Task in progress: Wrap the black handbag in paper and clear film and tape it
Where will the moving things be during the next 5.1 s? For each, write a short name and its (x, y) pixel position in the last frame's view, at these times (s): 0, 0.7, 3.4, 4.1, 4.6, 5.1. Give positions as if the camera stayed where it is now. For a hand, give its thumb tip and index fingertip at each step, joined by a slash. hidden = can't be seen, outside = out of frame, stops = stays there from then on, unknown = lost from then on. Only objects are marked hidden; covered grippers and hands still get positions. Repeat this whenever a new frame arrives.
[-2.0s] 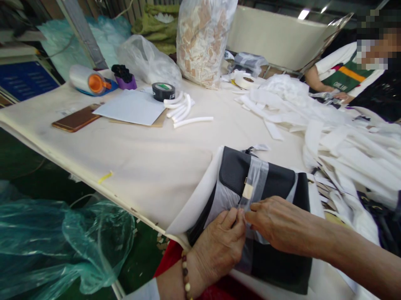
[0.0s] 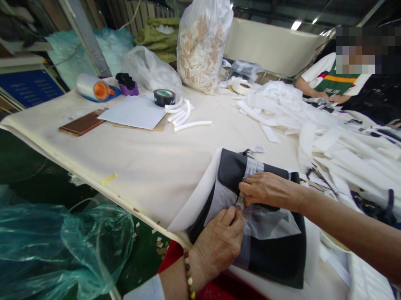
clear film strip: (248, 208) (248, 198) (246, 198) (249, 188) stops
left hand: (240, 234)/(244, 219) (240, 233)/(244, 220) (240, 243)/(243, 225) (241, 244)/(240, 225) (239, 246)/(241, 229) (236, 242)/(240, 223)
right hand: (245, 196)/(247, 196) (260, 233)/(242, 226) unknown

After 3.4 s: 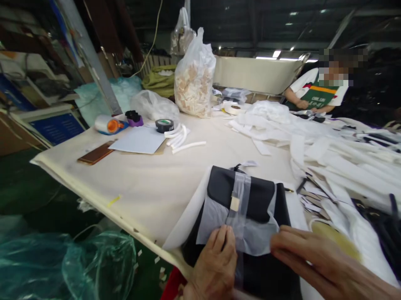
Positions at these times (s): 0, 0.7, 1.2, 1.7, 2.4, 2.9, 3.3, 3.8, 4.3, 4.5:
clear film strip: (238, 212) (239, 202) (239, 203) (239, 204) (239, 206) (238, 210) (237, 211) (239, 205) stops
left hand: (234, 259)/(237, 241) (234, 260)/(234, 240) (232, 262)/(235, 245) (229, 259)/(232, 237) (231, 259)/(232, 244) (231, 259)/(232, 244) (232, 259)/(233, 244) (230, 260)/(232, 250) (230, 260)/(233, 241) (232, 261)/(234, 243)

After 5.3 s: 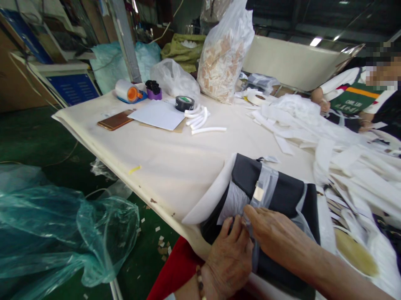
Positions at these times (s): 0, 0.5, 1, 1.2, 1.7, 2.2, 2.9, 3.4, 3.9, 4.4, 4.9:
clear film strip: (261, 197) (263, 193) (257, 216) (262, 204) (265, 206) (264, 206) (269, 206) (270, 206) (269, 205) stops
left hand: (251, 246)/(252, 231) (251, 245)/(250, 234) (248, 243)/(248, 232) (250, 240)/(251, 229) (247, 214)/(248, 211) (250, 211)/(257, 216) (257, 231)/(258, 223) (251, 238)/(259, 232) (254, 229)/(259, 234) (253, 221)/(259, 228) (257, 229)/(263, 238)
right hand: (260, 224)/(246, 225) (256, 212)/(251, 216) (254, 200)/(258, 198) (274, 207)/(272, 211) (287, 239)/(276, 227) (262, 237)/(259, 232) (280, 240)/(274, 233) (273, 241)/(266, 229) (271, 239)/(264, 227) (268, 233)/(257, 229) (267, 224)/(257, 230)

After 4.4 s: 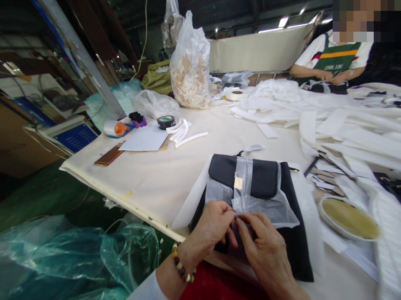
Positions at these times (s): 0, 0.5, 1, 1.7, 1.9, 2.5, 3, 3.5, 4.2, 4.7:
left hand: (232, 213)/(236, 219) (236, 220)/(241, 227) (233, 218)/(238, 225) (232, 216)/(236, 220) (234, 218)/(239, 223) (231, 220)/(236, 224) (229, 218)/(232, 220) (232, 217)/(234, 218) (229, 217)/(232, 221) (227, 216)/(231, 220)

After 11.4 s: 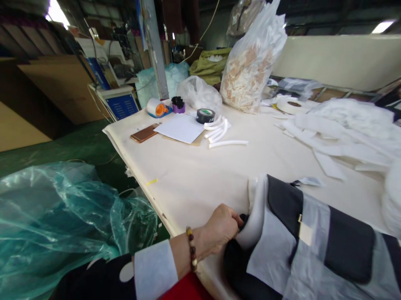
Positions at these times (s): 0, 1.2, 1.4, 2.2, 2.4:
black handbag: (316, 250) (303, 262) (303, 266) (305, 264) (306, 259)
white wrapping paper: (254, 217) (254, 193) (257, 193) (261, 197) (258, 194)
left hand: (234, 234)/(246, 232) (275, 241)/(251, 204) (270, 236)/(255, 206) (267, 232)/(251, 206) (267, 233)/(251, 205)

